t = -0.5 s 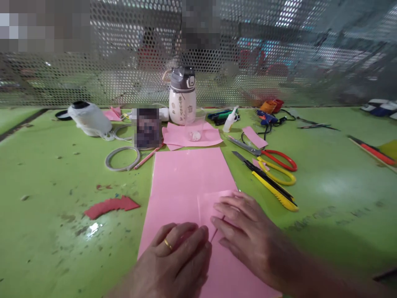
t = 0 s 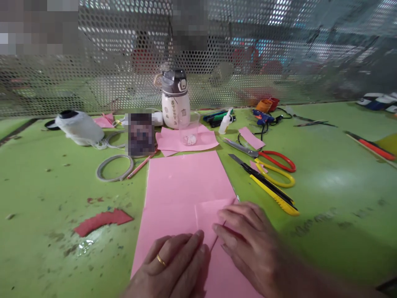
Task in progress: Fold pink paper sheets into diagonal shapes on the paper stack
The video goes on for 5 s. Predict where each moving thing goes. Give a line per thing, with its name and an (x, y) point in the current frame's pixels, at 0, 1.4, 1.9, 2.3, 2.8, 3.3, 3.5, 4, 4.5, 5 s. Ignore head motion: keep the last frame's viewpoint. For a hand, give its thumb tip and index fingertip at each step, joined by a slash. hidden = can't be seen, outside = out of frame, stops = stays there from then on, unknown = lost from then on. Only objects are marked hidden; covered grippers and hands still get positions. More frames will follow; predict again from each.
folded pink paper sheet: (207, 223) (208, 225) (208, 225) (208, 226) (208, 226) (209, 224) (207, 225) (209, 234) (205, 255) (213, 240)
left hand: (197, 271)/(207, 248) (199, 268)/(211, 254) (203, 273)/(211, 251) (202, 277)/(212, 256) (199, 271)/(212, 256) (200, 279)/(215, 257) (200, 281)/(219, 262) outside (183, 274)/(188, 243) outside/(207, 255)
right hand: (228, 240)/(214, 229) (232, 230)/(214, 215) (233, 231)/(220, 211) (223, 291)/(207, 247) (231, 270)/(217, 229) (243, 240)/(238, 201) (235, 280)/(217, 231) (228, 232)/(224, 210) (227, 239)/(229, 225) (216, 192)/(217, 184)

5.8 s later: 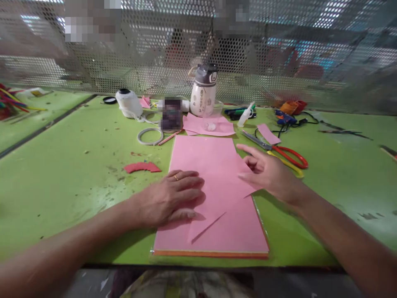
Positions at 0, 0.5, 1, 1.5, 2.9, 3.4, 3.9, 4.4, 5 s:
left hand: (198, 217)/(206, 197) (200, 219)/(206, 197) (201, 221)/(205, 196) (202, 220)/(205, 195) (210, 222)/(212, 184) (211, 219)/(215, 185) (210, 218)/(215, 188) (209, 215)/(214, 188) (207, 213)/(212, 188)
right hand: (237, 173)/(234, 149) (243, 197)/(229, 198) (242, 203)/(231, 203) (241, 207)/(229, 205) (243, 211)/(227, 207) (245, 212)/(227, 208) (235, 213)/(227, 199) (236, 236)/(227, 196) (275, 237)/(269, 206)

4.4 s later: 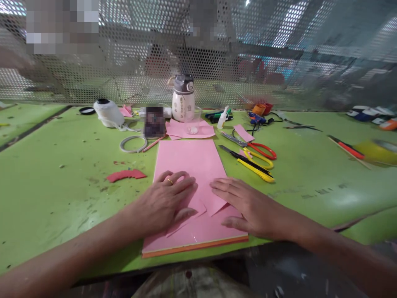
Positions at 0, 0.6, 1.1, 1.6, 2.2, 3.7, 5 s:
folded pink paper sheet: (200, 199) (202, 198) (197, 202) (195, 201) (201, 215) (208, 195) (209, 197)
left hand: (195, 212)/(198, 186) (193, 210)/(197, 186) (184, 196)/(199, 189) (179, 193)/(195, 187) (188, 212)/(198, 210) (202, 203)/(199, 214) (201, 204)/(204, 204)
right hand: (220, 225)/(211, 191) (252, 220)/(243, 193) (220, 201)/(210, 196) (223, 204)/(211, 204) (217, 213)/(213, 217) (231, 192)/(237, 198) (231, 194)/(226, 194)

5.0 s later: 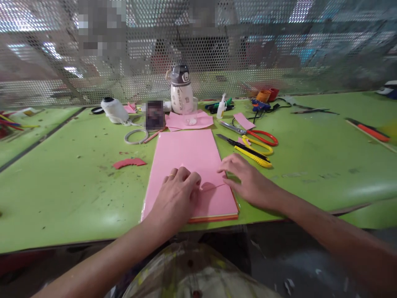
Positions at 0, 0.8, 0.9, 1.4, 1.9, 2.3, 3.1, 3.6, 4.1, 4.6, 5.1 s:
folded pink paper sheet: (202, 180) (191, 181) (191, 180) (185, 179) (184, 178) (180, 178) (176, 180) (175, 179) (179, 177) (180, 177) (184, 177)
left hand: (194, 187)/(198, 187) (200, 214)/(197, 200) (197, 216)/(194, 199) (200, 231)/(190, 193) (198, 230)/(189, 191) (183, 210)/(185, 193) (175, 217)/(178, 206) (177, 212)/(177, 207) (192, 218)/(182, 195) (191, 221)/(188, 184) (188, 219)/(188, 184)
right hand: (223, 178)/(218, 178) (214, 199)/(200, 192) (210, 199)/(198, 193) (223, 199)/(208, 191) (234, 193)/(220, 188) (188, 188)/(185, 190) (189, 188)/(187, 192) (189, 185)/(188, 192) (190, 199)/(190, 199) (199, 204)/(195, 203) (229, 204)/(216, 208)

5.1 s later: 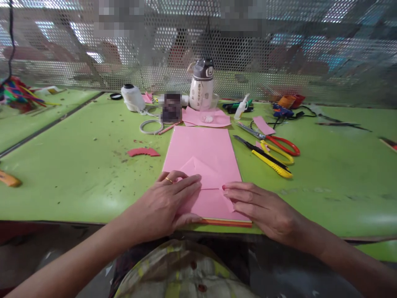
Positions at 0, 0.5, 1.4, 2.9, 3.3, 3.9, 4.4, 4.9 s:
folded pink paper sheet: (198, 174) (201, 175) (196, 176) (196, 158) (197, 170) (204, 166) (203, 170) (201, 169)
narrow pink paper strip: (228, 200) (252, 208) (322, 263) (322, 263) (322, 263) hidden hidden hidden
left hand: (200, 218)/(202, 183) (197, 216)/(202, 182) (191, 197)/(195, 176) (193, 150)/(190, 149) (201, 149)/(192, 154) (192, 155)/(191, 158) (194, 158)/(195, 157) (192, 171)/(198, 169)
right hand: (244, 210)/(231, 212) (270, 222)/(254, 220) (214, 179)/(209, 170) (201, 149)/(202, 135) (203, 160)/(198, 139) (218, 156)/(228, 157) (217, 164)/(223, 167) (215, 161)/(219, 162)

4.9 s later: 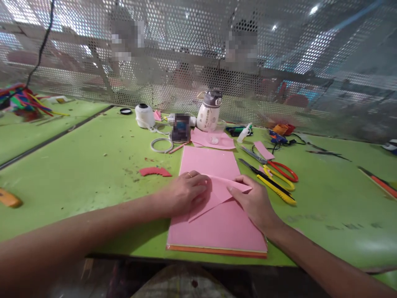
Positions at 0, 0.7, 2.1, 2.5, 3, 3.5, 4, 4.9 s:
right hand: (229, 186)/(231, 187) (232, 203)/(220, 204) (235, 207)/(220, 202) (234, 206)/(219, 203) (234, 201)/(220, 201) (235, 203)/(218, 199) (238, 205)/(216, 197) (237, 204)/(219, 198)

